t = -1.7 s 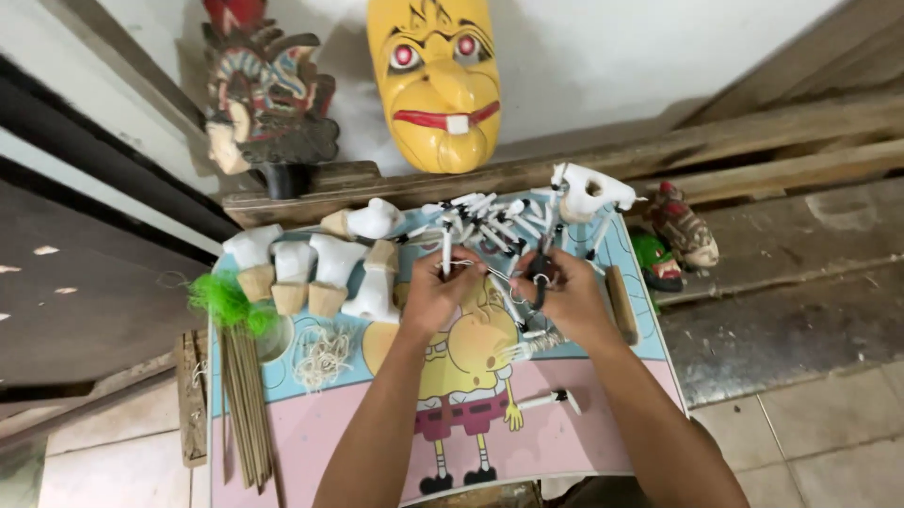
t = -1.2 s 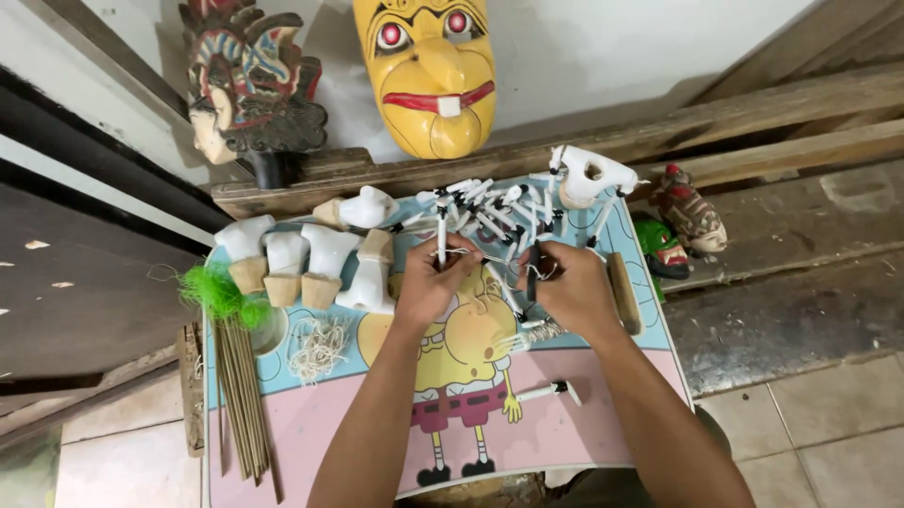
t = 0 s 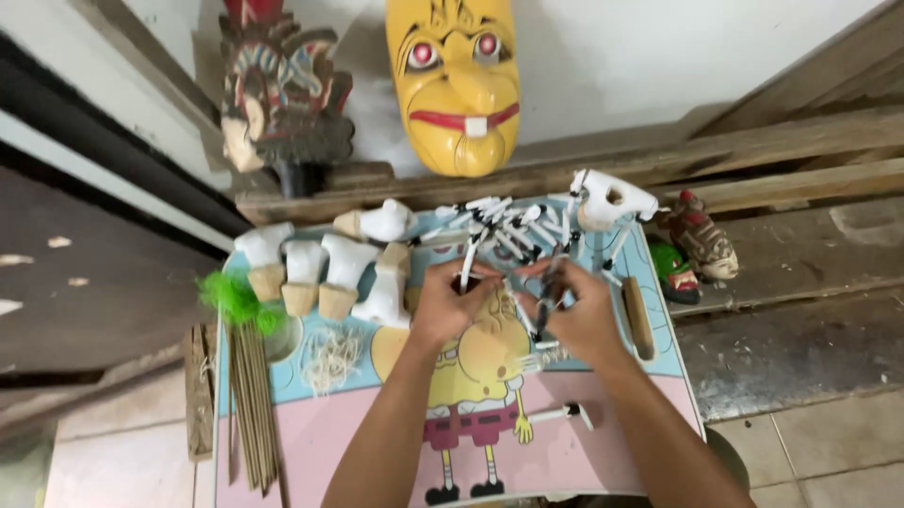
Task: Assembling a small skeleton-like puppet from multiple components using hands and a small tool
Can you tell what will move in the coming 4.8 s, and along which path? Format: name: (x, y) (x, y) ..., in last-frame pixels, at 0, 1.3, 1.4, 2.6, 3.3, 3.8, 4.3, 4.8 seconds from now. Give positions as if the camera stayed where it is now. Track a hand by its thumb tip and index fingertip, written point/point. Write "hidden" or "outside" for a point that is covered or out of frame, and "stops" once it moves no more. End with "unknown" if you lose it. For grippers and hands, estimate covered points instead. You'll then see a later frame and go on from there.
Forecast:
black-handled scissors: (548, 289) (584, 260) (583, 260) (564, 268) (544, 306) (525, 312) stops
white jointed puppet arm with string: (468, 265) (476, 257) (476, 265) (473, 254) (449, 242) stops
left hand: (496, 279)/(500, 271) (496, 267)/(481, 250) (494, 264)/(500, 265) (517, 290)/(516, 277) (496, 270)/(497, 262) (493, 267)/(492, 259) (502, 278)/(500, 269) (497, 272)/(497, 263)
right hand: (511, 293)/(524, 266) (547, 275)/(559, 256) (546, 276)/(560, 256) (528, 284)/(542, 263) (522, 333)/(525, 342) (508, 334)/(521, 353) (514, 333)/(514, 283) (509, 336)/(517, 306)

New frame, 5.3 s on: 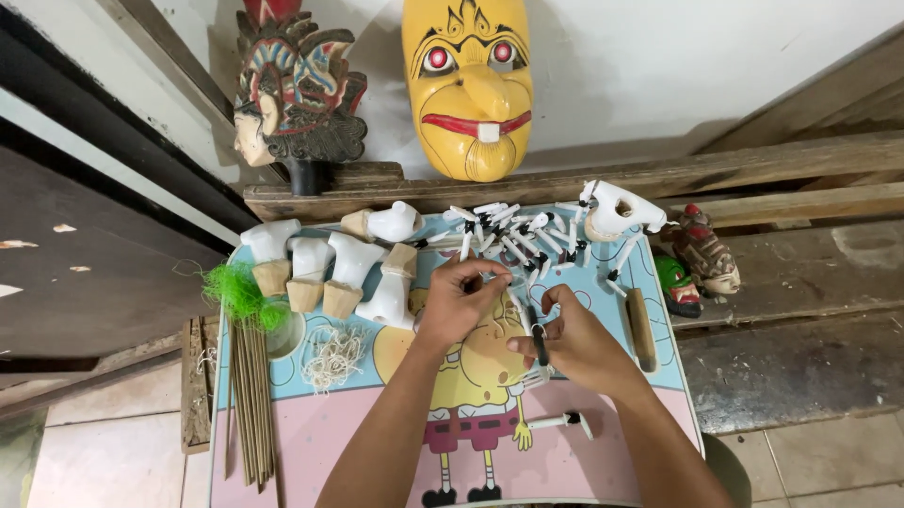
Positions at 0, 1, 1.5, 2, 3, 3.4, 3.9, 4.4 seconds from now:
white jointed puppet arm with string: (466, 246) (465, 246) (466, 246) (465, 244) (439, 237) (451, 238) (453, 239) (463, 243)
left hand: (507, 286)/(507, 277) (509, 286)/(509, 275) (509, 283)/(511, 273) (508, 284)/(507, 276) (484, 261)/(484, 256) (498, 266)/(498, 260) (499, 270)/(498, 263) (506, 281)/(506, 273)
right hand: (507, 345)/(534, 315) (513, 343)/(543, 268) (521, 347)/(543, 267) (519, 351)/(516, 286) (522, 357)/(522, 273) (526, 358)/(518, 272) (511, 349)/(514, 281) (501, 346)/(511, 268)

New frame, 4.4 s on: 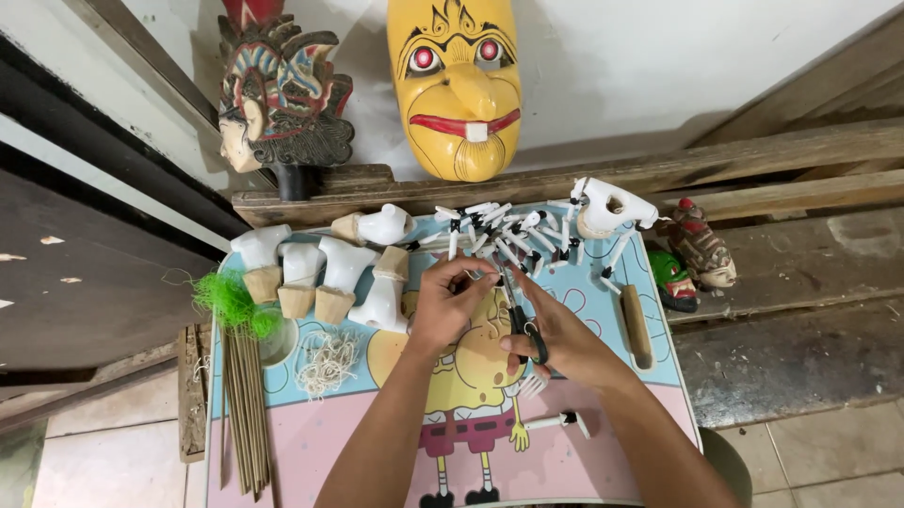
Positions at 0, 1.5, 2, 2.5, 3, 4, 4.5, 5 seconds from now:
black-handled scissors: (518, 317) (524, 306) (526, 304) (529, 307) (537, 304) (561, 305) (551, 312) (554, 325)
left hand: (498, 281)/(497, 274) (499, 283)/(497, 277) (500, 284)/(499, 278) (498, 285)/(497, 281) (497, 282)/(498, 278) (514, 292)/(512, 284) stops
right hand: (493, 347)/(503, 268) (510, 328)/(516, 305) (507, 326)/(512, 325) (514, 328)/(517, 330) (515, 323)/(520, 323) (548, 334)/(584, 300) (549, 324)/(563, 313) (554, 332)/(554, 324)

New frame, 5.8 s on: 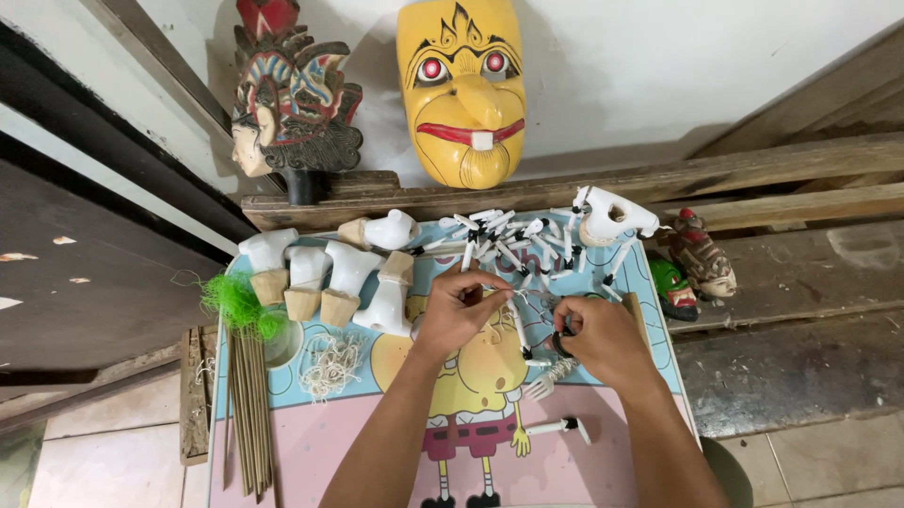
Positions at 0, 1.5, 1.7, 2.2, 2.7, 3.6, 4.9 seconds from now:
white jointed puppet arm with string: (468, 255) (475, 258) (478, 260) (512, 294) (508, 314) (504, 309) (514, 302)
right hand: (567, 348)/(562, 338) (526, 319)/(532, 276) (530, 305)/(524, 295) (550, 299)/(543, 293) (542, 301)/(537, 294) (516, 328)/(516, 326) (537, 292)/(530, 292)

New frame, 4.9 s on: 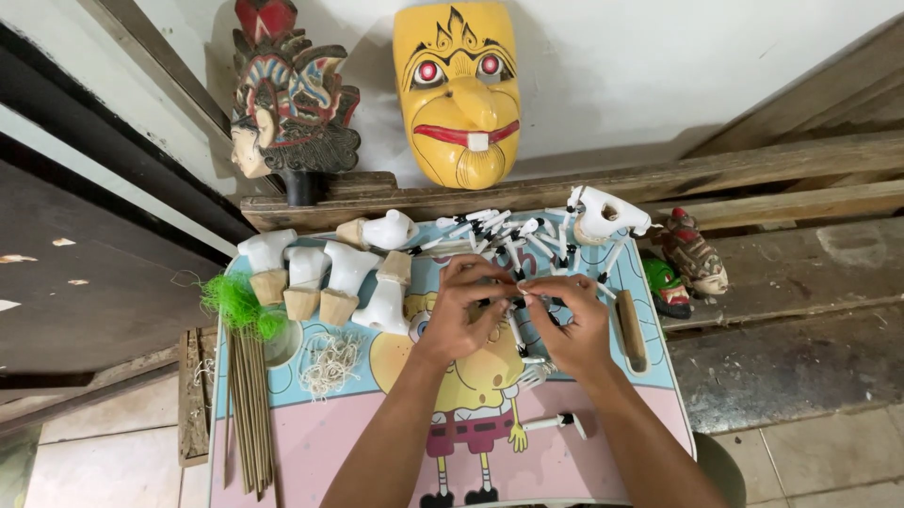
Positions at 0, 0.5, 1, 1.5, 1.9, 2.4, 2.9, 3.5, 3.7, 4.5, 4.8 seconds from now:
white jointed puppet arm with string: (508, 302) (508, 304) (506, 302) (505, 307) (500, 311) (487, 319) (508, 315) (503, 312) stops
left hand: (509, 303)/(518, 296) (505, 298)/(515, 300) (508, 293)/(508, 288) (508, 295)/(506, 294) (505, 293)/(504, 290) (506, 295)/(511, 282) (506, 296)/(511, 279) (507, 284)/(507, 280) stops
right hand: (531, 292)/(523, 291) (518, 303)/(513, 301) (517, 300)/(512, 302) (517, 300)/(514, 302) (515, 296)/(510, 291) (512, 304)/(512, 299) (514, 306)/(515, 305) (508, 305)/(508, 304) (509, 307)/(507, 306) (516, 312)/(516, 313) (517, 309)/(521, 310)

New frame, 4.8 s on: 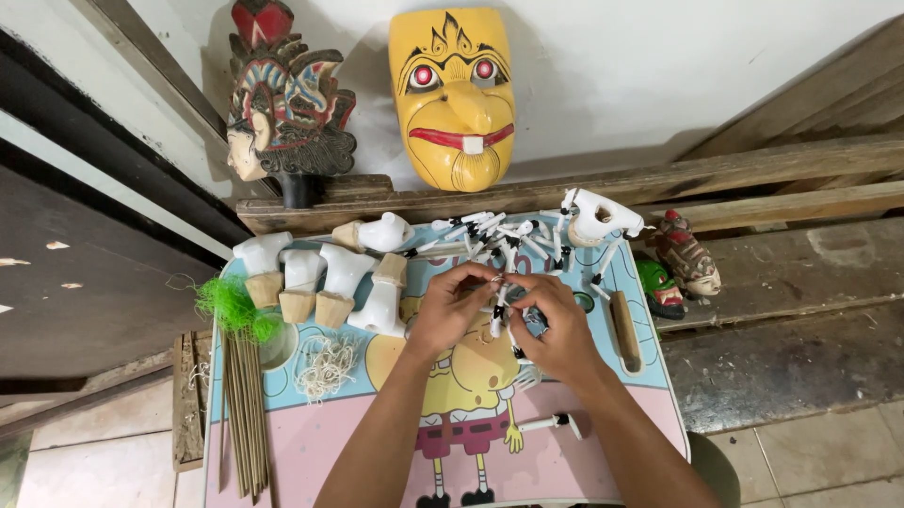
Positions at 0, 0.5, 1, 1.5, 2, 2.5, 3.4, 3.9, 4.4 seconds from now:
white jointed puppet arm with string: (497, 312) (491, 306) (491, 316) (492, 319) (495, 319) (496, 319) (510, 330) stops
right hand: (513, 309)/(516, 311) (522, 295)/(521, 294) (519, 290)/(517, 282) (520, 295)/(522, 290) (522, 296)/(515, 291) (525, 300)/(513, 292) (513, 298)/(512, 293) (517, 298)/(511, 292) (522, 292)/(511, 292)

